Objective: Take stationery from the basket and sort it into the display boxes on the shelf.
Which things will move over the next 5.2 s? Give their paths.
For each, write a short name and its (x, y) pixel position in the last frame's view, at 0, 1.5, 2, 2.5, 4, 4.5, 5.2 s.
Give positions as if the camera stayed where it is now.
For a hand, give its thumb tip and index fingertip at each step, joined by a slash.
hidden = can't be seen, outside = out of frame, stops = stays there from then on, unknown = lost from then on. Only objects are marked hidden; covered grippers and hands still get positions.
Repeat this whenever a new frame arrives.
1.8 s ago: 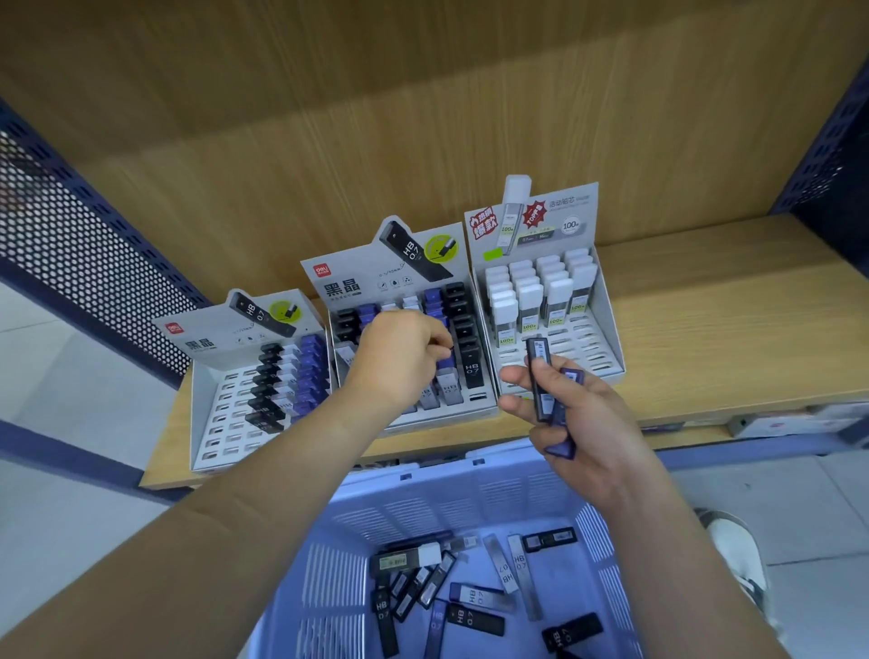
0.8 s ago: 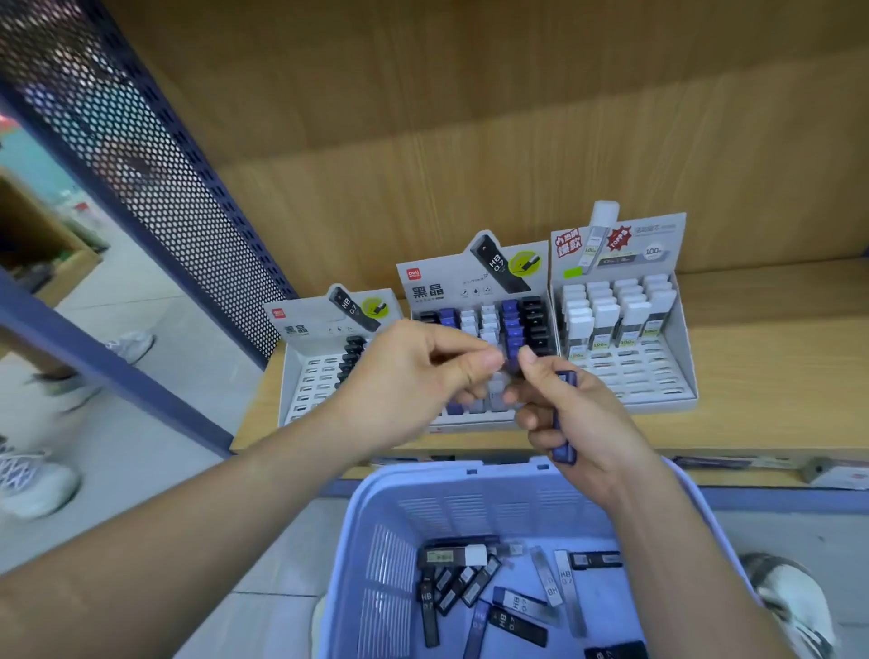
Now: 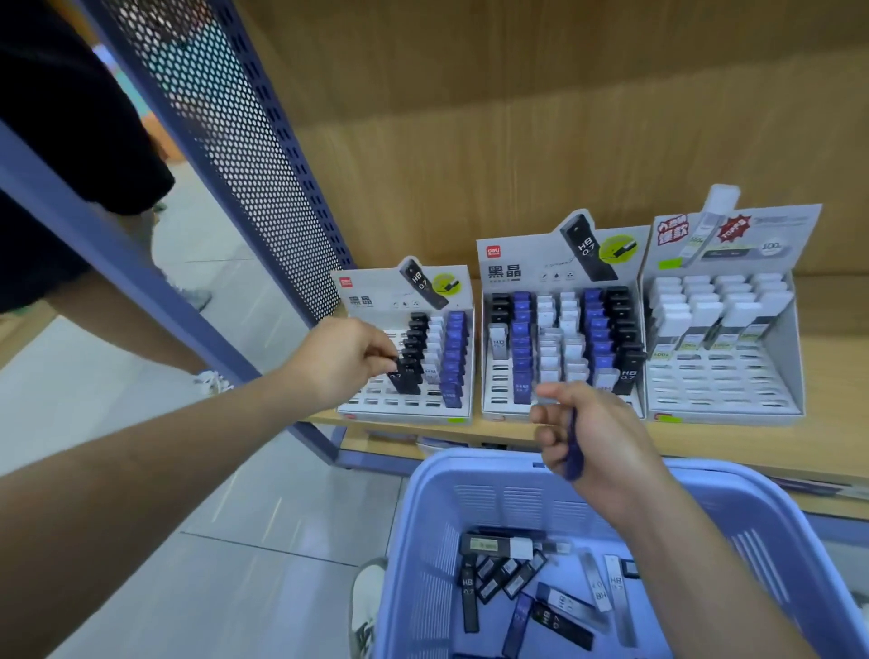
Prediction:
black lead refill case: (399, 376) hidden (406, 393) stops
purple lead refill case: (573, 443) (529, 393) (507, 375) (371, 316) (441, 301) (405, 320) (405, 320)
left hand: (392, 360)/(396, 357) (514, 360)/(550, 336) (486, 342)/(483, 347) (355, 309)/(352, 308) (419, 296)/(432, 299) (512, 582)/(514, 584) (525, 582)/(502, 537)
right hand: (546, 395)/(529, 393) (532, 391)/(505, 381) (528, 374)/(503, 394) (485, 382)/(467, 380) (521, 416)/(504, 417) (607, 575)/(596, 552) (558, 633)/(572, 559)

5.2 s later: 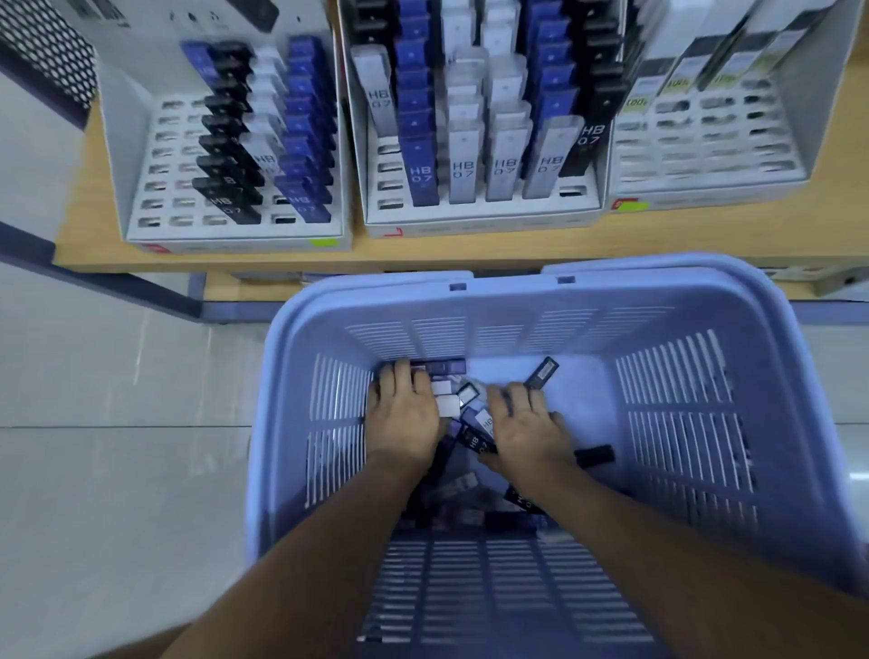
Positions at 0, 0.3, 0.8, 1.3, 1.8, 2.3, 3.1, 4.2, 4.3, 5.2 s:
white-capped lead case with green label: (445, 405) (458, 414) (463, 411) (507, 452) (500, 395) (518, 443) (753, 28) hidden hidden (672, 41)
clear lead refill case: hidden hidden hidden hidden hidden (545, 367) (825, 176) outside outside (864, 73)
clear lead refill case: hidden hidden hidden (578, 405) (580, 410) (612, 410) (826, 262) (861, 231) (862, 234) outside
purple lead refill case: hidden hidden (521, 374) (573, 363) (618, 329) (567, 335) (833, 159) outside outside outside
black lead refill case: hidden hidden hidden hidden hidden hidden hidden (775, 285) (778, 285) (835, 307)
clear lead refill case: hidden hidden hidden (579, 509) (642, 524) (651, 537) (754, 411) (750, 344) (752, 346) (833, 370)
left hand: (447, 412)/(420, 372) (444, 410)/(436, 371) (498, 398)/(493, 398) (528, 393)/(529, 379) (526, 281)/(536, 314) (505, 250)/(517, 307) outside outside/(729, 3) outside outside
right hand: (480, 450)/(496, 382) (514, 469)/(518, 406) (499, 394)/(502, 408) (524, 402)/(526, 415) (503, 395)/(505, 384) (526, 405)/(526, 397) (756, 192)/(759, 205) (851, 143)/(811, 133) (845, 144)/(810, 134) (858, 122)/(811, 138)

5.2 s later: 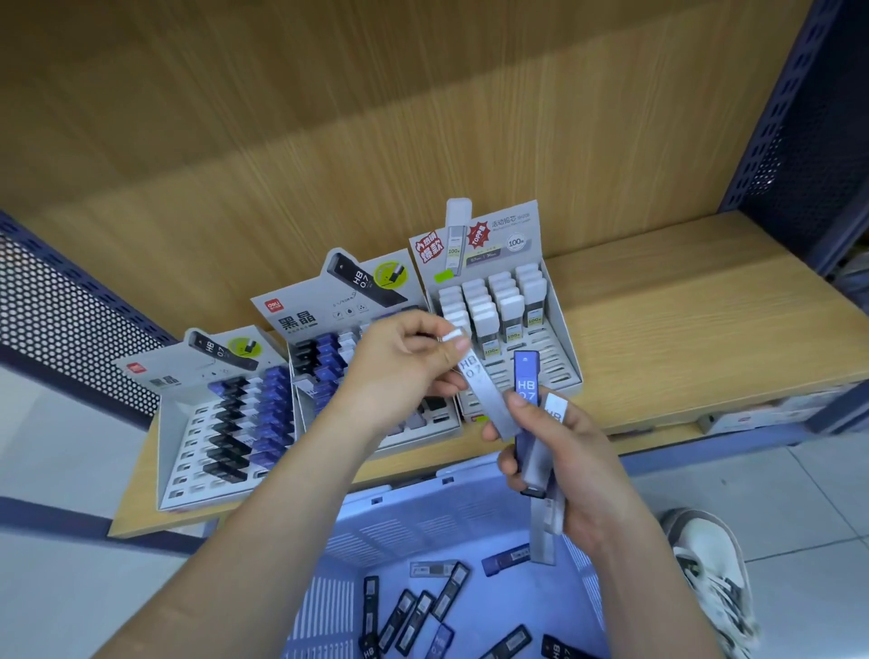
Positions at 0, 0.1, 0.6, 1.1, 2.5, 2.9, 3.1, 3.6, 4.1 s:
clear lead refill case: (482, 383) (454, 363) (388, 367) (427, 401) hidden (433, 401) stops
clear lead refill case: (550, 424) (548, 425) (525, 435) (516, 447) (423, 450) (304, 395) (243, 382) (172, 439) (207, 460)
purple lead refill case: (527, 397) (525, 394) (513, 406) (511, 404) (466, 422) (483, 422) (443, 422) (316, 417) (334, 437)
black lead refill case: (534, 489) (533, 486) (521, 494) (514, 498) (484, 511) (490, 492) (460, 481) (348, 476) (366, 492)
clear lead refill case: (543, 530) (540, 527) (521, 535) (514, 537) (491, 564) (489, 552) (466, 546) (357, 522) (374, 536)
clear lead refill case: (558, 511) (555, 509) (539, 516) (531, 521) (507, 541) (508, 526) (481, 518) (368, 498) (384, 510)
left hand: (464, 343)/(460, 343) (429, 328)/(428, 317) (370, 349)/(372, 327) (422, 385)/(429, 367) (424, 433)/(410, 404) (294, 367)/(306, 356) (241, 346)/(248, 346) (189, 417)/(190, 408) (221, 447)/(230, 435)
right hand: (502, 395)/(491, 402) (504, 394)/(495, 402) (502, 395)/(495, 414) (493, 403)/(485, 410) (442, 405)/(434, 437) (469, 416)/(447, 426) (425, 408)/(403, 415) (300, 401)/(289, 425) (318, 425)/(304, 446)

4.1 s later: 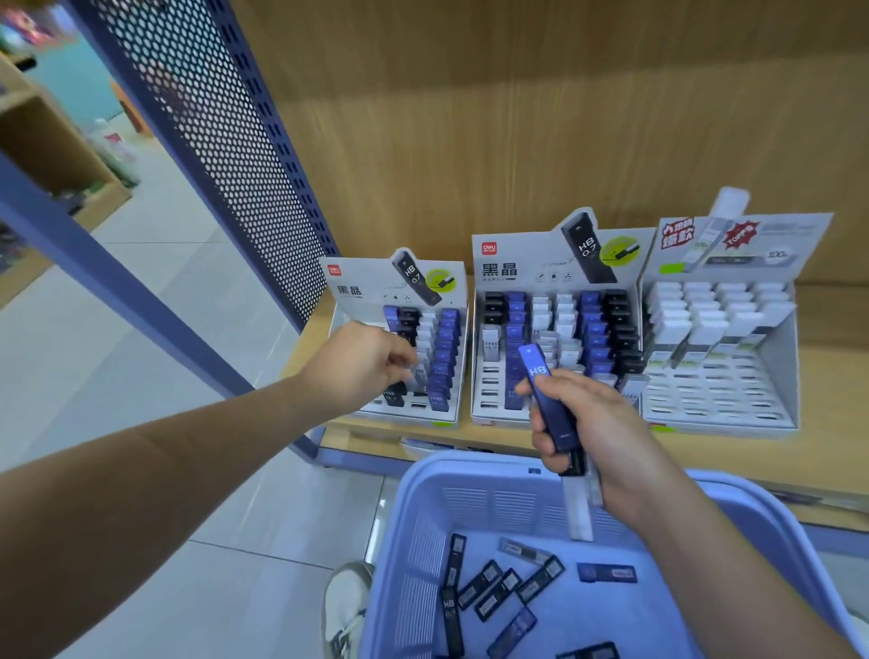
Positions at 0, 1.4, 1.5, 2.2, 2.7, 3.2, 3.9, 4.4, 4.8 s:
purple lead refill case: (549, 397) (523, 401) (512, 384) (479, 375) (486, 388) (491, 390) hidden hidden hidden
black lead refill case: (574, 462) (568, 479) (572, 465) (644, 428) (628, 438) (644, 427) (624, 394) (575, 380) (570, 378)
clear lead refill case: (578, 508) (573, 536) (586, 536) (621, 498) (589, 470) (611, 476) (606, 434) (563, 440) (596, 425)
clear lead refill case: (595, 486) (590, 513) (603, 511) (648, 477) (628, 473) (645, 464) (630, 438) (583, 451) (618, 466)
left hand: (407, 368)/(415, 359) (500, 373)/(517, 355) (481, 361)/(499, 339) (473, 353)/(487, 342) (481, 364)/(499, 357) (494, 370)/(506, 356) (605, 453)/(598, 403) (581, 412)/(557, 396) (586, 422)/(548, 393)
right hand: (533, 380)/(513, 395) (525, 376)/(502, 407) (529, 386)/(504, 398) (626, 353)/(616, 378) (606, 413)/(616, 385) (634, 378)/(632, 366) (637, 365)/(629, 335) (587, 350)/(577, 328) (566, 352)/(572, 336)

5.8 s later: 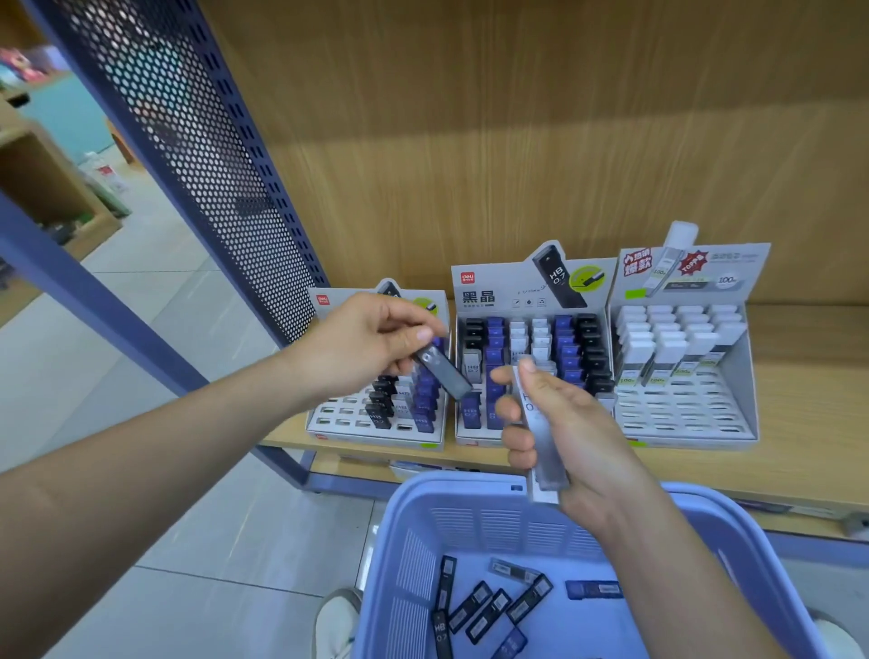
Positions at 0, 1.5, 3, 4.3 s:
black lead refill case: (441, 370) (339, 344) hidden (359, 340)
clear lead refill case: (539, 428) (472, 414) (474, 403) (466, 367)
clear lead refill case: (545, 489) (481, 474) (496, 487) (568, 384)
left hand: (426, 333)/(441, 334) (329, 336)/(337, 327) (451, 364)/(464, 356) (463, 351)/(466, 343)
right hand: (515, 360)/(485, 375) (455, 394)/(426, 386) (458, 377)/(435, 397) (569, 352)/(555, 334)

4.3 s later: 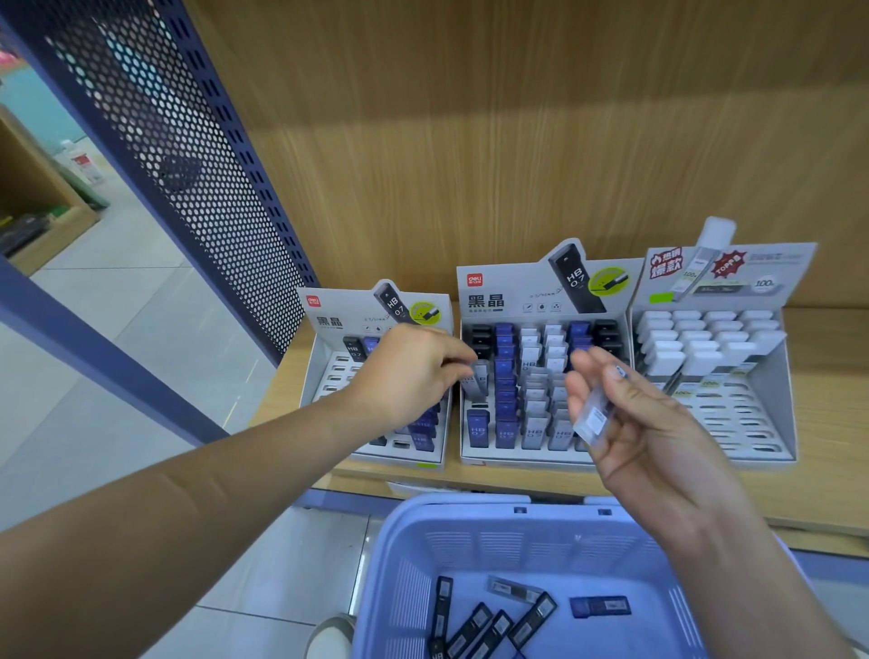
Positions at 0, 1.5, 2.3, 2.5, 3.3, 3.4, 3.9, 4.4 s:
clear lead refill case: (597, 408) (551, 397) (429, 369) (425, 373) (395, 425) (393, 431) stops
left hand: (471, 364)/(474, 354) (533, 368)/(559, 343) (424, 336)/(431, 326) (424, 358)/(430, 353) (388, 416)/(394, 408) (386, 430)/(395, 421) (398, 424)/(404, 422) (483, 605)/(476, 610)
right hand: (600, 371)/(580, 348) (546, 395)/(522, 350) (593, 405)/(572, 403) (592, 418)/(574, 412) (442, 466)/(423, 436) (445, 473)/(425, 438) (448, 490)/(425, 447) (590, 601)/(569, 583)

